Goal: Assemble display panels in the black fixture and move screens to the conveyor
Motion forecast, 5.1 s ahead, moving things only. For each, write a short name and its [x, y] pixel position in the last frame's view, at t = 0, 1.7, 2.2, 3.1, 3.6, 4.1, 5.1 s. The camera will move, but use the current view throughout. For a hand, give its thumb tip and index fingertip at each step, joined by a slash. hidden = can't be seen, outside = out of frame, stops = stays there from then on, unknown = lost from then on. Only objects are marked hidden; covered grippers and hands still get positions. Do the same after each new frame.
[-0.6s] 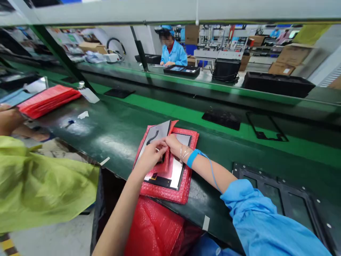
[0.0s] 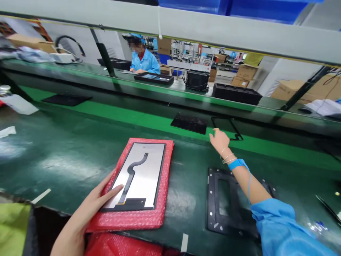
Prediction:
display panel with ribbon cable: [137, 176] [185, 166] [202, 167] [269, 190] [263, 201] stops
thin black plastic frame: [227, 129] [254, 203] [260, 207] [260, 207] hidden hidden hidden
left hand: [122, 181]/[120, 172] [177, 157]/[172, 156] [194, 166]/[187, 158] [222, 194]/[215, 179] [227, 205]/[223, 184] [227, 207]/[226, 186] [229, 209]/[229, 193]
right hand: [208, 136]/[209, 136] [282, 223]/[270, 213] [266, 217]/[261, 202] [295, 192]/[295, 191] [281, 195]/[282, 193] [282, 196]/[283, 193] [276, 192]/[278, 191]

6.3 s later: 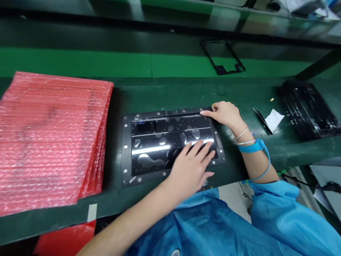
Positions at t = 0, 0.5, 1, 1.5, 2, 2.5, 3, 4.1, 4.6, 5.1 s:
display panel with ribbon cable: [172, 144] [180, 140] [172, 138] [154, 115] [155, 104] [37, 46] outside stops
thin black plastic frame: [223, 57] [223, 57] [223, 57] [223, 57] [223, 57] [223, 57] [223, 57] [170, 148] [163, 156] [167, 155]
red bubble wrap sheet: [51, 139] [51, 139] [51, 139] [51, 139] [51, 139] [51, 139] [51, 139] [12, 161] outside outside
left hand: [212, 169]/[211, 150] [178, 121]/[173, 114] [126, 114]/[128, 116] [87, 113]/[107, 112] [119, 116]/[127, 122] [93, 122]/[115, 120] [96, 128]/[123, 131] [21, 159]/[15, 151] outside [25, 231]/[15, 230]
right hand: [200, 111]/[213, 118] [205, 105]/[211, 111] [211, 98]/[215, 118] [203, 107]/[202, 124] [210, 102]/[211, 112] [178, 63]/[186, 76] [132, 56]/[137, 63] [210, 156]/[198, 151] [199, 146]/[192, 137] [204, 123]/[202, 122]

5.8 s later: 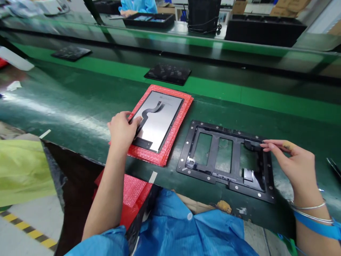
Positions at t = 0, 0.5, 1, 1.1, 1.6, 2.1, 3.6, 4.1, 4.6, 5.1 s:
display panel with ribbon cable: [155, 121] [172, 118] [284, 128] [291, 104] [242, 161] [240, 160] [225, 154] [217, 152] [220, 151] [229, 150]
left hand: [139, 117]/[135, 117] [155, 127]/[148, 115] [205, 141]/[207, 114] [194, 138]/[194, 121] [196, 152]/[196, 134] [195, 155]/[199, 136] [195, 155]/[200, 143] [256, 198]/[265, 182] [237, 144]/[237, 130] [238, 131]/[237, 122]
right hand: [268, 144]/[264, 144] [253, 156]/[252, 139] [290, 148]/[281, 132] [330, 150]/[329, 137] [266, 160]/[268, 153] [262, 155]/[265, 154] [271, 140]/[284, 158] [254, 138]/[270, 143] [266, 132]/[269, 142] [286, 127]/[279, 147]

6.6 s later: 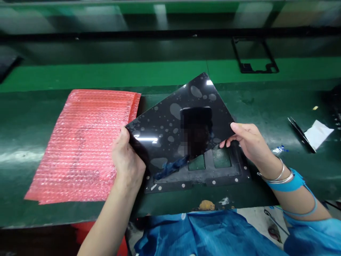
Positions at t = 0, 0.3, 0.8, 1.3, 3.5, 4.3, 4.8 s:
display panel with ribbon cable: [180, 128] [194, 121] [181, 94] [70, 84] stops
display panel with ribbon cable: hidden hidden hidden hidden [102, 139] [117, 136] [128, 133]
thin black plastic frame: [255, 55] [255, 55] [255, 55] [230, 55] [194, 163] stops
red bubble wrap sheet: [83, 144] [83, 144] [83, 144] [83, 144] [15, 240] [96, 234] [96, 234]
left hand: [127, 124]/[138, 124] [149, 124]/[156, 128] [147, 129]/[152, 127] [154, 132]/[164, 129] [78, 220]/[70, 229] unknown
right hand: [228, 124]/[224, 138] [238, 115]/[233, 124] [218, 80]/[222, 93] [204, 63]/[212, 63] [239, 133]/[242, 129] [238, 132]/[236, 130] [216, 175]/[209, 161]

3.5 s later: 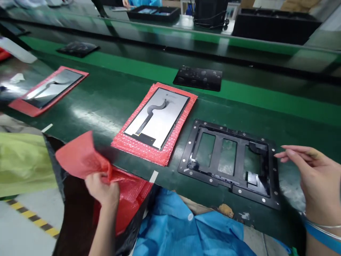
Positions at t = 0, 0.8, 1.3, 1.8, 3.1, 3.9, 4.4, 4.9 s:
display panel with ribbon cable: [157, 117] [170, 118] [181, 118] [288, 137] [252, 163] [251, 162] [234, 159] [220, 156]
red bubble wrap sheet: [85, 160] [124, 181] stops
right hand: [281, 151]/[283, 149] [277, 152]/[273, 150] [256, 172]/[254, 158] [305, 161]/[305, 156] [266, 155]/[273, 154] [261, 153]/[268, 149] unknown

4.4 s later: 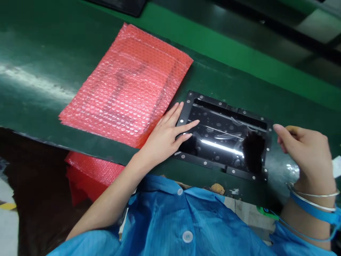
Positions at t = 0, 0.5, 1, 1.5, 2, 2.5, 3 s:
display panel with ribbon cable: [225, 139] [216, 135] [221, 133] [237, 135] [239, 129] [236, 107] [248, 117]
left hand: [187, 134]/[197, 122] [251, 184]/[258, 166] [242, 140]/[248, 126] [241, 108]/[246, 100] [211, 82]/[199, 96] [198, 67]/[189, 86] [222, 98]/[205, 101]

